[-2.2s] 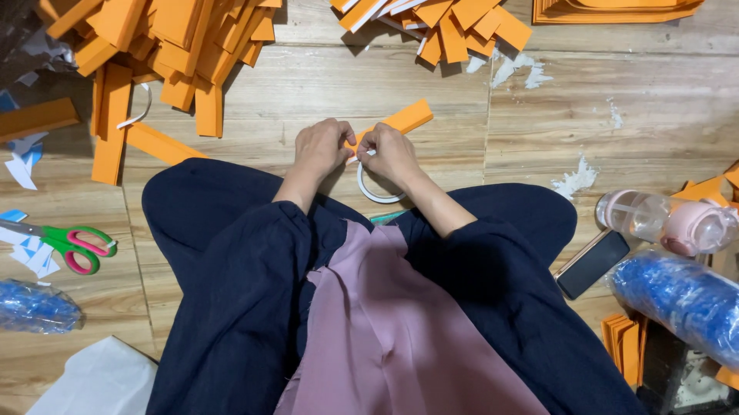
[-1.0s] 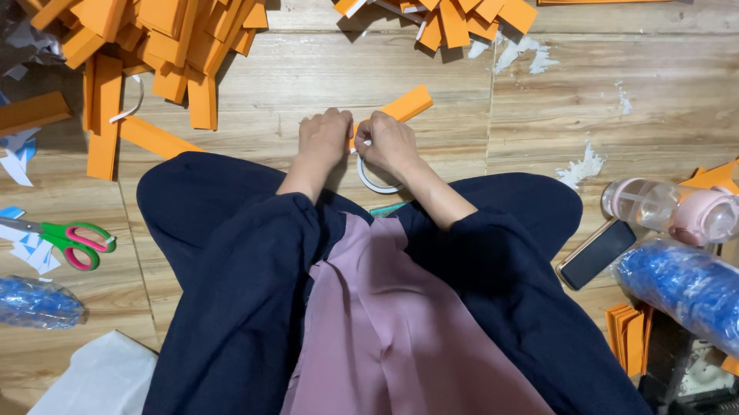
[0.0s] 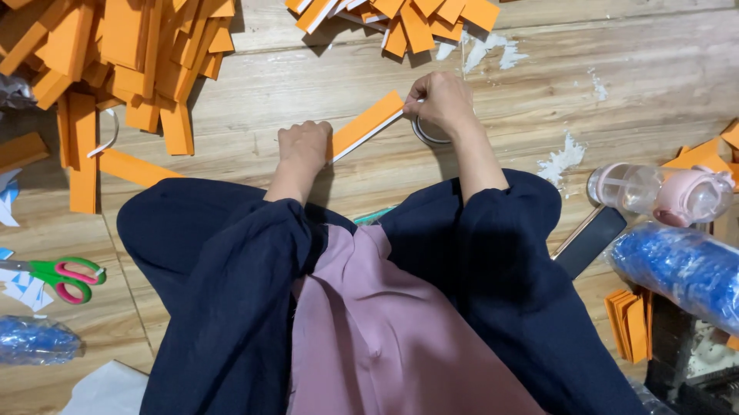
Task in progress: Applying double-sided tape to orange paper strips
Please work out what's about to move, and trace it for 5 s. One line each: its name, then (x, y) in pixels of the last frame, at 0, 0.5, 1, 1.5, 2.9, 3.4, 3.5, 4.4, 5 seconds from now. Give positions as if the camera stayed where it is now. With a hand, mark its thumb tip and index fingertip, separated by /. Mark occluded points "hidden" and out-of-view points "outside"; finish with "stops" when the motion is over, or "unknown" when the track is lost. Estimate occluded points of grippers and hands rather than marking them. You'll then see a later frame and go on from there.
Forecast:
white double-sided tape roll: (433, 124) (432, 130) (431, 132) (429, 133) (426, 137) (415, 183) (407, 184) (390, 145) (415, 102)
orange paper strip: (360, 128) (361, 126) (361, 127) (360, 127) (326, 139) (290, 136) (304, 79) outside hidden
left hand: (313, 154)/(323, 134) (314, 157)/(322, 134) (318, 163)/(322, 134) (318, 163)/(322, 133) (395, 181)/(375, 130) (334, 133)/(323, 133) (357, 85)/(345, 85) (401, 21)/outside (435, 237)/(436, 195)
right hand: (403, 110)/(410, 107) (407, 104)/(413, 105) (408, 102)/(412, 104) (412, 101)/(412, 104) (377, 128)/(383, 125) (371, 140)/(396, 111) (362, 162)/(373, 129) (355, 130)/(360, 128) (391, 103)/(403, 72)

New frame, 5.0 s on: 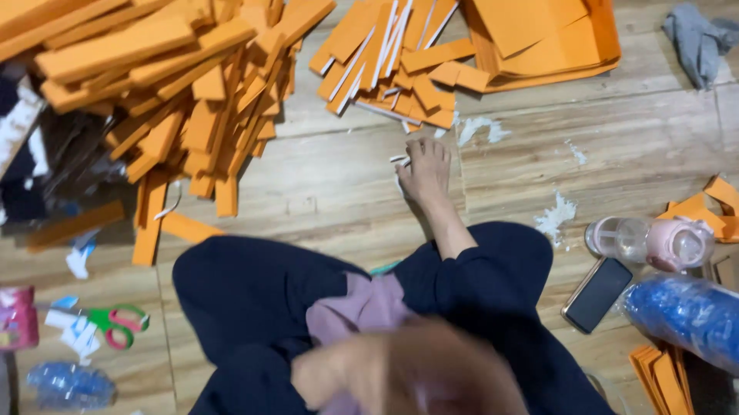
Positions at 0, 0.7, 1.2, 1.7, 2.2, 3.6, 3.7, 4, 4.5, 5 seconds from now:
white double-sided tape roll: (419, 168) (422, 166) (467, 178) stops
orange paper strip: hidden hidden hidden (355, 15) (371, 18) (367, 26) stops
folded orange paper strip: hidden hidden hidden hidden hidden hidden hidden (123, 39) (36, 27) (361, 203)
left hand: (427, 261)/(429, 232) (400, 245)/(369, 214) (406, 197)/(353, 177) (384, 84)/(371, 39) (333, 49)/(328, 36) (307, 177)/(292, 139) (266, 166)/(239, 130) (210, 93)/(194, 66) (20, 16)/(38, 23) (332, 222)/(329, 211)
right hand: (399, 170)/(408, 146) (387, 199)/(394, 157) (379, 184)/(384, 154) (351, 206)/(353, 178) (346, 197)/(346, 162) (346, 197)/(347, 159) (348, 195)/(350, 158) (354, 202)/(353, 162) (399, 187)/(398, 172) (380, 199)/(378, 196)

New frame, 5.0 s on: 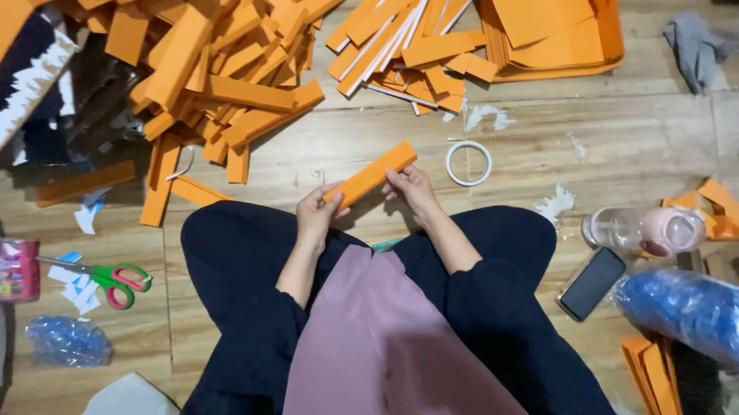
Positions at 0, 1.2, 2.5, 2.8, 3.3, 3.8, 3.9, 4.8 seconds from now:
folded orange paper strip: (369, 176) (377, 160) (379, 155) (371, 165) (375, 156) (374, 156) (371, 158) (354, 172)
folded orange paper strip: hidden hidden hidden (338, 138) (270, 118) stops
left hand: (341, 191)/(338, 182) (365, 181)/(362, 158) (371, 186)/(365, 161) (331, 164)/(330, 166) (369, 189)/(370, 169) (368, 179)/(364, 170) (366, 178)/(362, 174) (371, 168)/(363, 170)
right hand: (388, 172)/(386, 171) (371, 179)/(369, 185) (375, 174)/(373, 174) (371, 173)/(369, 175) (376, 170)/(372, 173) (376, 170)/(372, 173) (375, 170)/(372, 173) (361, 177)/(363, 183)

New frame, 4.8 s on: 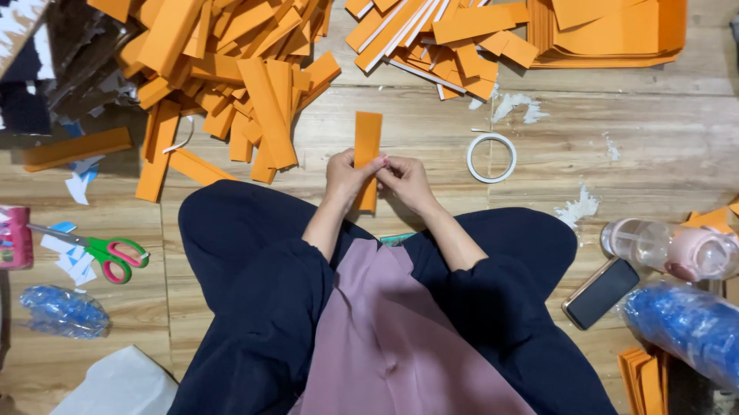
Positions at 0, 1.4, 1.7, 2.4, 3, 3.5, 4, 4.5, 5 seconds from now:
folded orange paper strip: (367, 160) (394, 135) (398, 139) (374, 148) (381, 174) (372, 161) stops
left hand: (386, 158)/(376, 159) (376, 166)/(371, 142) (379, 173)/(385, 151) (352, 156)/(333, 141) (378, 213)/(373, 211) (339, 179)/(322, 153) (393, 212)/(387, 169) (385, 214)/(358, 172) (374, 214)/(333, 180)
right hand: (374, 166)/(375, 172) (383, 160)/(382, 167) (388, 158)/(383, 167) (373, 168)/(375, 173) (407, 144)/(407, 147) (417, 145)/(416, 149) (391, 180)/(384, 154) (373, 202)/(400, 157) (392, 185)/(420, 146)

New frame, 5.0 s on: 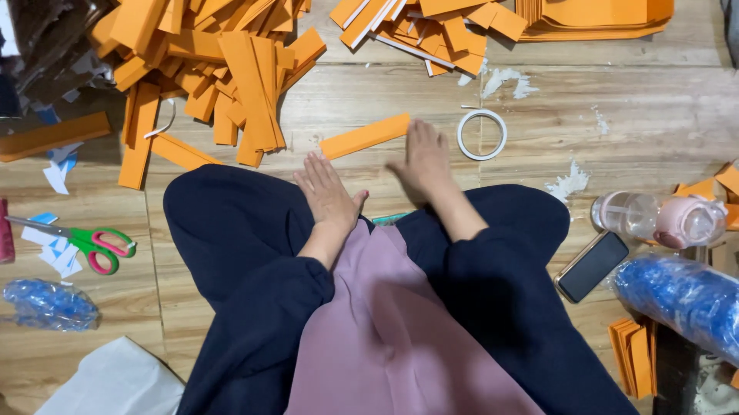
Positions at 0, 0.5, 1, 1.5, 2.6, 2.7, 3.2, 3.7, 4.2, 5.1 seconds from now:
white double-sided tape roll: (482, 134) (453, 138) (375, 179) (364, 177) (362, 177) (363, 177) (363, 178) (363, 177) (363, 177) (407, 155)
left hand: (366, 193)/(323, 159) (331, 152)/(330, 144) (335, 151)/(334, 145) (334, 151)/(334, 148) (334, 152)/(333, 148) (333, 152)/(332, 148) (333, 151)/(333, 148) (331, 151)/(333, 148) (337, 157)/(334, 145) (325, 144)/(332, 135)
right hand: (384, 163)/(411, 122) (468, 132)/(470, 119) (360, 157)/(361, 157) (348, 156)/(350, 156) (346, 155)/(348, 154) (347, 155)/(349, 155) (349, 155)/(351, 155) (348, 156)/(351, 155) (348, 154)/(352, 154) (380, 143)/(382, 141)

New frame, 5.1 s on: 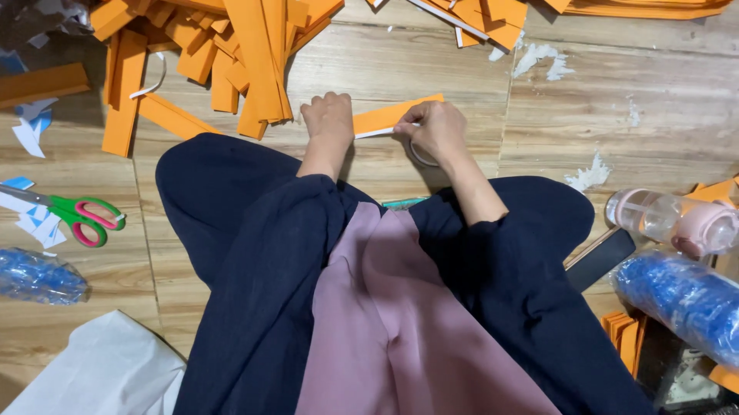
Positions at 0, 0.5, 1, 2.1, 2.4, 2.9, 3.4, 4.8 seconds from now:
white double-sided tape roll: (431, 145) (465, 137) (470, 140) (463, 142) (461, 142) (459, 143) (459, 142) (444, 152)
left hand: (336, 121)/(343, 111) (334, 124)/(343, 112) (334, 126)/(341, 112) (334, 126)/(340, 116) (335, 128)/(341, 117) (335, 129)/(340, 117) (335, 127)/(340, 117) (438, 174)/(437, 115)
right hand: (400, 128)/(403, 126) (444, 117)/(448, 113) (449, 116)/(453, 113) (447, 112)/(450, 109) (446, 111)/(449, 108) (445, 110)/(448, 107) (445, 111)/(448, 107) (437, 114)/(440, 114)

